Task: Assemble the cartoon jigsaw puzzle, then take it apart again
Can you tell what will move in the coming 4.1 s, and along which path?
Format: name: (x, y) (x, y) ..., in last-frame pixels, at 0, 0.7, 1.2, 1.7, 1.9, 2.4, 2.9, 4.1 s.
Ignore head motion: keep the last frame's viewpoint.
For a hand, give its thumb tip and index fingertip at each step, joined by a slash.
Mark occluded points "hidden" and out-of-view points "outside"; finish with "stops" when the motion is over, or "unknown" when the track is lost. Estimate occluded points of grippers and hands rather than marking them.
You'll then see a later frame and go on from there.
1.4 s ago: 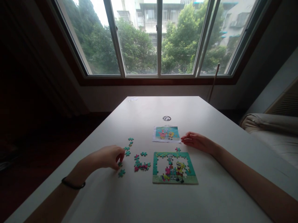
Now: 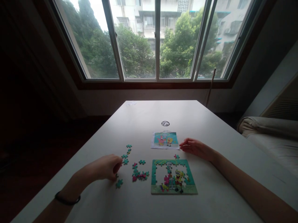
green puzzle piece: hidden hidden hidden (164, 175) (167, 175) (168, 180) (168, 178) (167, 176)
left hand: (112, 177)/(115, 174) (116, 179)/(117, 177) (115, 177)/(117, 176) (164, 173)/(160, 177) (166, 173)/(164, 177) (170, 183)/(168, 189) (167, 176)/(166, 180) (166, 176)/(167, 175)
right hand: (189, 143)/(185, 144) (189, 142)/(185, 143) (188, 142)/(185, 143) (180, 157)/(177, 157) (170, 173)/(171, 174) (170, 177)/(171, 178) (171, 181)/(172, 179) (168, 179)/(169, 179)

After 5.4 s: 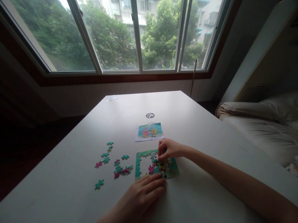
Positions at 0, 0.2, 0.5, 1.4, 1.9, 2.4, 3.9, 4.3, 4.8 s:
left hand: (157, 197)/(170, 191) (158, 197)/(170, 191) (155, 192)/(167, 185) (152, 188)/(163, 173) (147, 182)/(157, 171) (118, 172)/(123, 171) (142, 163)/(150, 161) (142, 172)/(152, 161) (144, 172)/(153, 166)
right hand: (158, 161)/(159, 158) (160, 162)/(160, 158) (159, 152)/(160, 150) (164, 162)/(164, 152) (162, 135)/(167, 139) (161, 137)/(164, 140) (158, 148)/(156, 149) stops

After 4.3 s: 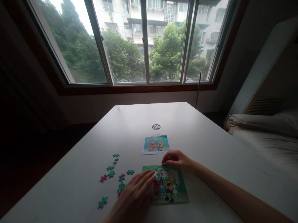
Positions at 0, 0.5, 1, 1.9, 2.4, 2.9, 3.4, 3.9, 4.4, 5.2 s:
pink and teal puzzle piece: (122, 177) (122, 177) (122, 177) (122, 177) (122, 177) (122, 177) (120, 178) (121, 178) (127, 171) (130, 165)
left hand: (148, 190)/(159, 178) (151, 191)/(160, 184) (142, 193)/(157, 181) (143, 195)/(160, 182) (139, 187)/(151, 178) (119, 166)/(122, 167) (118, 179)/(122, 176) (118, 177)/(119, 176) (127, 171)/(124, 173) (129, 166)/(131, 167)
right hand: (166, 164)/(163, 163) (166, 164)/(163, 164) (166, 164)/(163, 164) (166, 164)/(163, 164) (166, 162)/(163, 163) (169, 156)/(166, 157) (168, 158)/(165, 159) (166, 160)/(164, 160) stops

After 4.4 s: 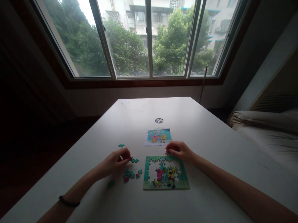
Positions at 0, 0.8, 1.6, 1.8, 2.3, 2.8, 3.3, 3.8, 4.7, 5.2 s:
pink and teal puzzle piece: (132, 159) (135, 154) (143, 159) (152, 159) (158, 163) (158, 165) (158, 164) (158, 166) (161, 160) (160, 160)
left hand: (131, 159)/(129, 161) (134, 154)/(136, 156) (142, 158)/(145, 160) (152, 157)/(151, 158) (159, 161)/(157, 161) (159, 162)/(158, 162) (159, 161)/(159, 162) (157, 165)/(158, 164) (162, 158)/(158, 160) (161, 158)/(159, 159)

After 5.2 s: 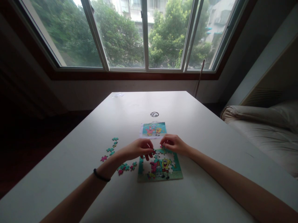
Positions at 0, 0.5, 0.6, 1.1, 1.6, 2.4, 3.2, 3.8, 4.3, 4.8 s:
pink and teal puzzle piece: (154, 152) (155, 152) (155, 150) (153, 148) (148, 158) (146, 163) (146, 161) (146, 162) (146, 164) (147, 167)
left hand: (155, 151)/(153, 152) (154, 150)/(153, 152) (155, 150)/(153, 151) (155, 148)/(151, 150) (149, 156)/(145, 159) (146, 162)/(143, 162) (144, 162)/(143, 159) (143, 164)/(146, 160) (142, 165)/(145, 162) (144, 168)/(145, 166)

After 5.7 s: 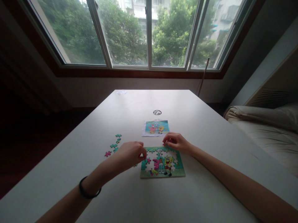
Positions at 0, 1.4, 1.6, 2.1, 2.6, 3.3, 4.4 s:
magenta and green puzzle piece: (124, 168) (124, 168) (124, 168) (124, 168) (124, 166) (140, 156) (152, 158)
left hand: (141, 157)/(145, 161) (143, 158)/(147, 161) (144, 158)/(147, 161) (139, 154)/(141, 158) (124, 166)/(127, 160) (142, 158)/(139, 157) (154, 155)/(152, 156)

